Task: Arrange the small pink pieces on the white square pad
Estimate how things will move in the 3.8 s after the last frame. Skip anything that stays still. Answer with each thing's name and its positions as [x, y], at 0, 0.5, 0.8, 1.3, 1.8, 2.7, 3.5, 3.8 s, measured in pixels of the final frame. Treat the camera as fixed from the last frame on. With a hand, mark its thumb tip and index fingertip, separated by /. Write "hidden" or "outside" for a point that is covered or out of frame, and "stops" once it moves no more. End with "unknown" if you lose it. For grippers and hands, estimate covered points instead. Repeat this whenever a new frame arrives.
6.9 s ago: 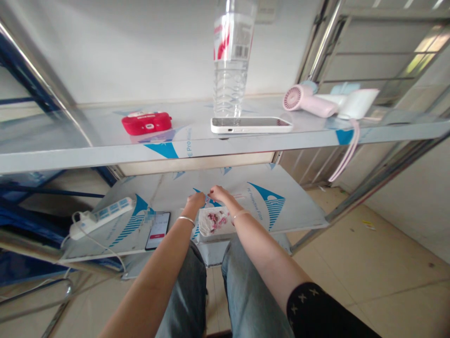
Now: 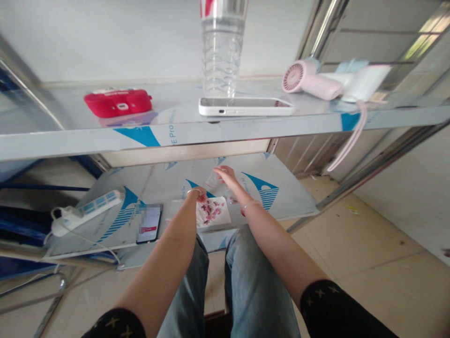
small clear plastic bag: [213, 181] [216, 184] [216, 184] [215, 186] [211, 187] [215, 197] [210, 183] [212, 188]
left hand: [205, 196]/[208, 194] [210, 181]/[210, 186] [210, 189]/[212, 187] [203, 196]/[203, 194] [205, 182]/[205, 184] [195, 176]/[196, 177] [205, 192]/[203, 191] [203, 192]/[203, 191]
right hand: [214, 169]/[218, 167] [214, 176]/[220, 172] [213, 176]/[216, 178] [212, 182]/[212, 179] [210, 181]/[208, 180] [214, 198]/[211, 196] [210, 182]/[211, 180] [209, 185]/[210, 186]

